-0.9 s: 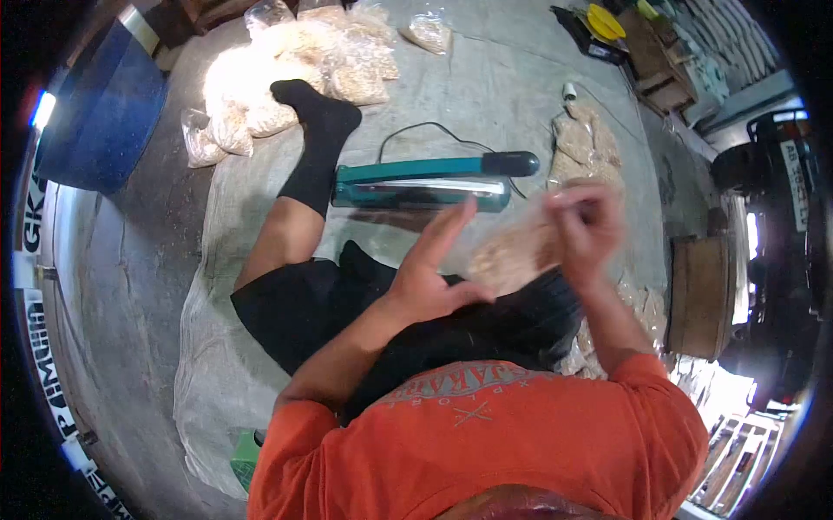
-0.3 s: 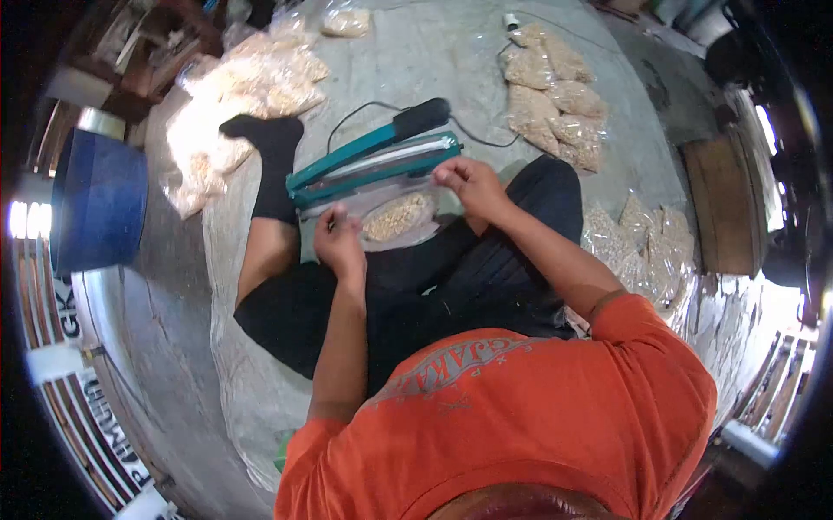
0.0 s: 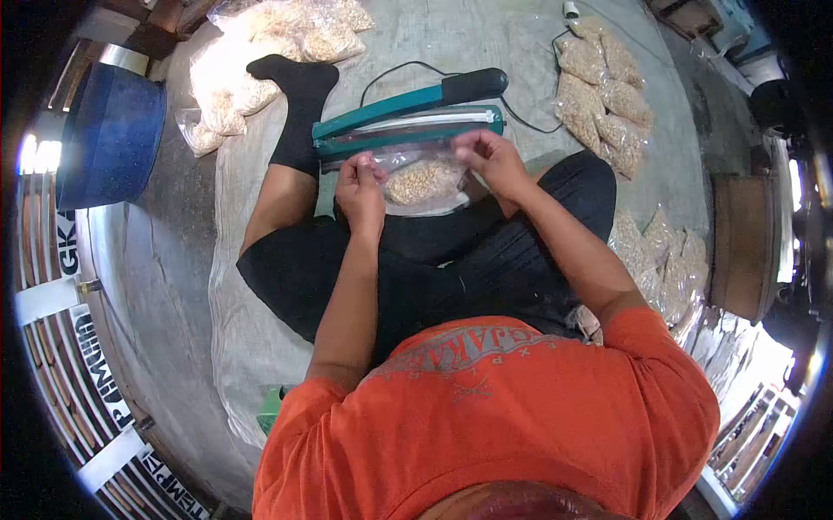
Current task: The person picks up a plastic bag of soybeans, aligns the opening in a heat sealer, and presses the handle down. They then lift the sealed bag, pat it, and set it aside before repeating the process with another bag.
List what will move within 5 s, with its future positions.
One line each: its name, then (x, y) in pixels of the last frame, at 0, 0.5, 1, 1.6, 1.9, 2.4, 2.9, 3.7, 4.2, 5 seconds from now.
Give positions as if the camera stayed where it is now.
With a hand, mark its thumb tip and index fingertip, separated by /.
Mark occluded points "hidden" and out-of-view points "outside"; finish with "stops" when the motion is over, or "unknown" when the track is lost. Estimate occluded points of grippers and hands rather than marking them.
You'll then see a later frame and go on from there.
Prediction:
clear plastic bag of soybeans: (422, 178) (424, 174) (427, 166) stops
left hand: (370, 155)/(371, 155) (370, 148)/(370, 149) (373, 145)/(378, 144) (376, 137)/(384, 136) (381, 135)/(385, 138) (381, 134)/(383, 135) (381, 137)/(390, 136) stops
right hand: (460, 149)/(458, 140) (478, 131)/(473, 136) (483, 121)/(475, 124) (477, 126)/(470, 129) (473, 123)/(467, 129) (474, 122)/(470, 130) (475, 120)/(471, 130) (475, 120)/(472, 134) (475, 121)/(473, 132) (501, 99)/(512, 93)

